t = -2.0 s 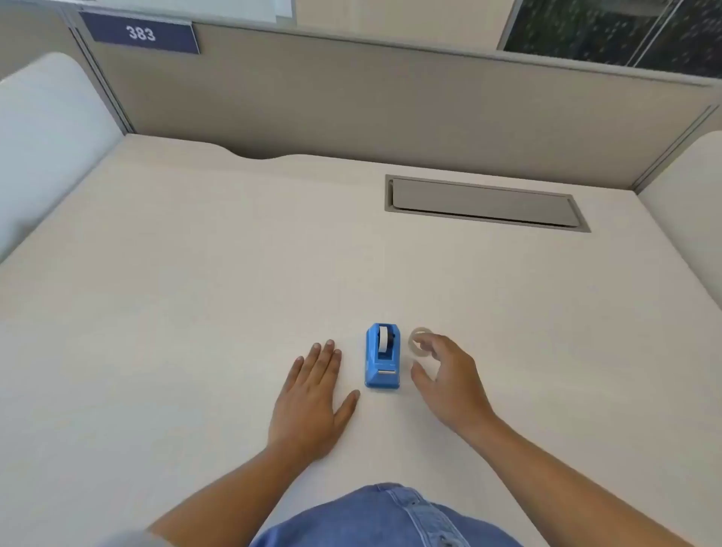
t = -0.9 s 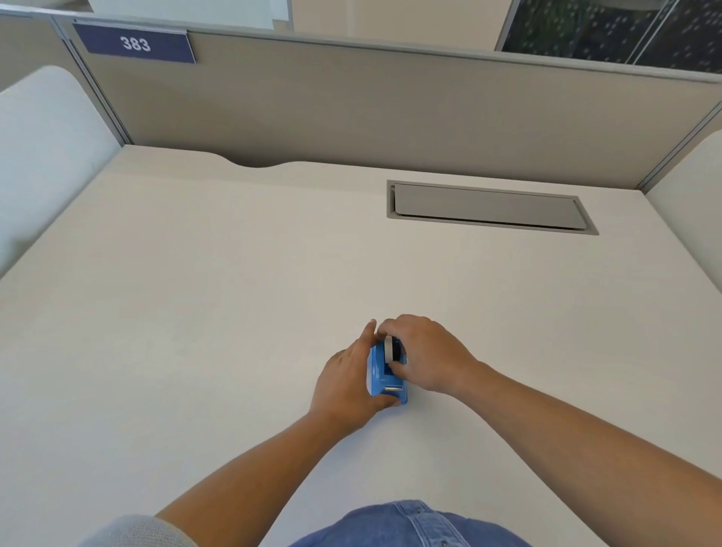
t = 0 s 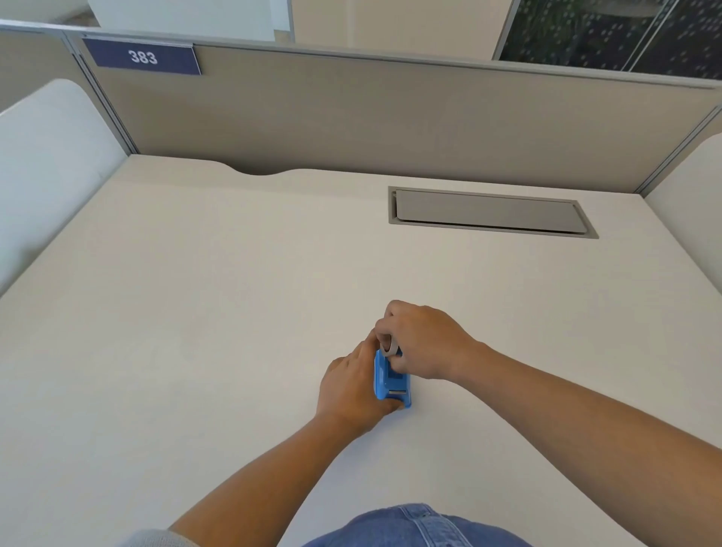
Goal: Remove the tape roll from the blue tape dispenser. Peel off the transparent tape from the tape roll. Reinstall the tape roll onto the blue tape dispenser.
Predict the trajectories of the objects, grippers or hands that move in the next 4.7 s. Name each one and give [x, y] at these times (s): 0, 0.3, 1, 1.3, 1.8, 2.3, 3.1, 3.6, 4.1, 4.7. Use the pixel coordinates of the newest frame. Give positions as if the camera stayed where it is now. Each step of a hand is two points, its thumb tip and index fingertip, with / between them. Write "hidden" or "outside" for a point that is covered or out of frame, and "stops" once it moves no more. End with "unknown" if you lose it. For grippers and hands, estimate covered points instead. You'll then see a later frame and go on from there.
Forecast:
white tape roll: [393, 345] [396, 352] [422, 390] [428, 391] [431, 379] [429, 378] [440, 381] [455, 372] [455, 379] hidden
black dispenser spindle: hidden hidden [414, 389] [427, 391] [429, 379] [433, 379] [417, 381] [404, 370] stops
left hand: [406, 404]/[388, 345] [408, 404]/[385, 328] [422, 398]/[417, 378] [420, 385]/[428, 374] [421, 382]/[420, 370] [418, 381]/[426, 369] [403, 380]/[411, 382] [388, 370]/[397, 369] stops
right hand: [393, 356]/[387, 348] [401, 361]/[393, 354] [415, 408]/[422, 365] [423, 411]/[432, 375] [425, 402]/[447, 371] [428, 399]/[441, 364] [436, 401]/[435, 360] [454, 392]/[448, 357] [452, 394]/[453, 354] [432, 369]/[425, 335]

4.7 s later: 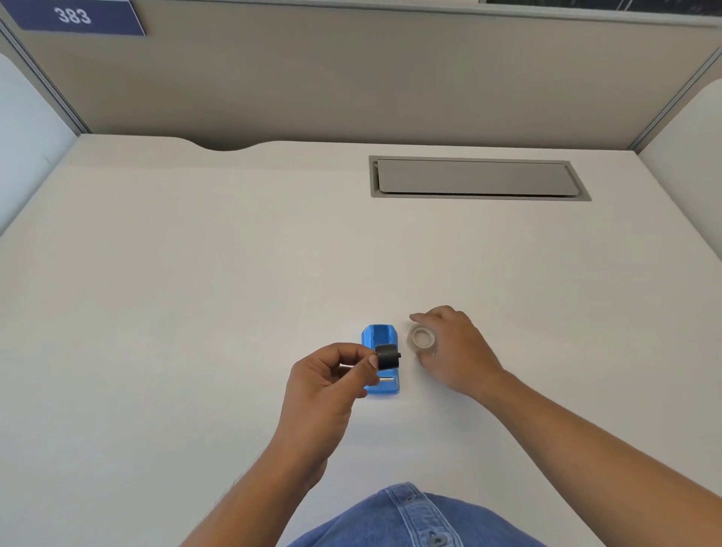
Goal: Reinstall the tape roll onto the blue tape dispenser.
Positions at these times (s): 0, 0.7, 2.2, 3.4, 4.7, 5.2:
transparent tape roll: [422, 337] [424, 384] [387, 481] [385, 334] stops
black dispenser spindle: [387, 356] [384, 363] [397, 394] [388, 338] stops
left hand: [371, 359]/[379, 359] [370, 364]/[378, 367] [383, 396]/[386, 397] [374, 336]/[368, 315] [372, 366]/[364, 307] [388, 364]/[373, 302]
right hand: [422, 350]/[413, 315] [412, 361]/[410, 346] [403, 421]/[406, 352] [392, 349]/[396, 316] [386, 352]/[384, 324] [385, 348]/[387, 324]

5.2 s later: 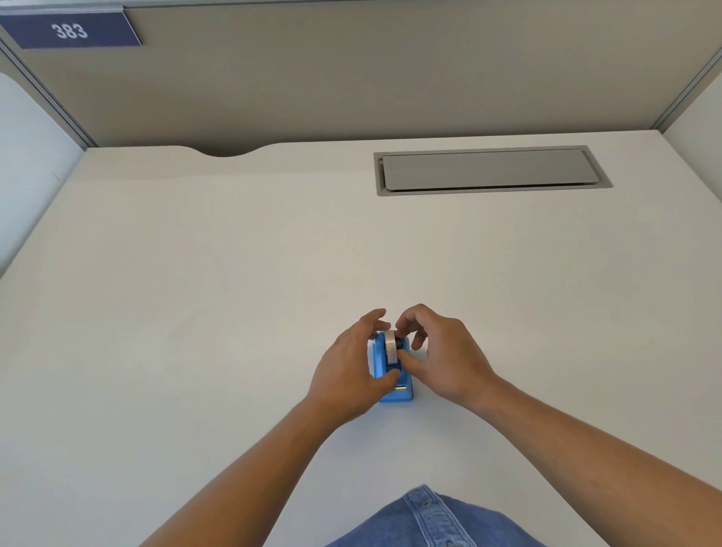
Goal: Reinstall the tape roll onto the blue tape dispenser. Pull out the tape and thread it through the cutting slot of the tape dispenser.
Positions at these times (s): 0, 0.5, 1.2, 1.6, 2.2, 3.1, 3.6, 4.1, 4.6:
left hand: [400, 373]/[382, 309] [399, 396]/[373, 303] [398, 391]/[377, 316] [395, 393]/[380, 331] [397, 394]/[383, 335] [394, 395]/[388, 338] [396, 395]/[390, 335] [395, 394]/[390, 341] [396, 393]/[385, 333]
right hand: [397, 356]/[398, 332] [404, 351]/[403, 337] [403, 349]/[401, 333] [399, 349]/[398, 334] [404, 353]/[408, 360] [410, 356]/[392, 343] [408, 361]/[391, 329] [395, 349]/[390, 346] [397, 343]/[387, 347]

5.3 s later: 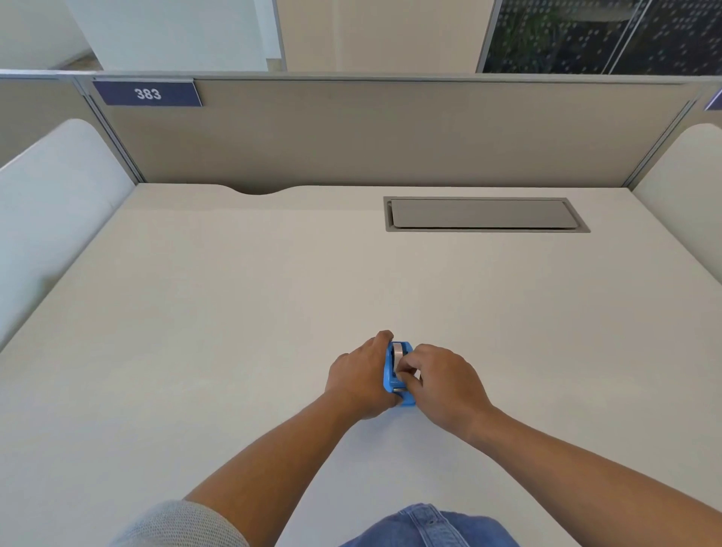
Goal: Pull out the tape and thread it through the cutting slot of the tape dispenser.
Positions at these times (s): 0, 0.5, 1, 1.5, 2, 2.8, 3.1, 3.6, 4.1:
right hand: [406, 367]/[401, 376] [403, 388]/[401, 390] [402, 402]/[398, 399] [399, 405]/[396, 405] [404, 415]/[407, 415] [415, 421]/[412, 420] [410, 423]/[420, 416] [402, 397]/[416, 401] [399, 402]/[418, 397]

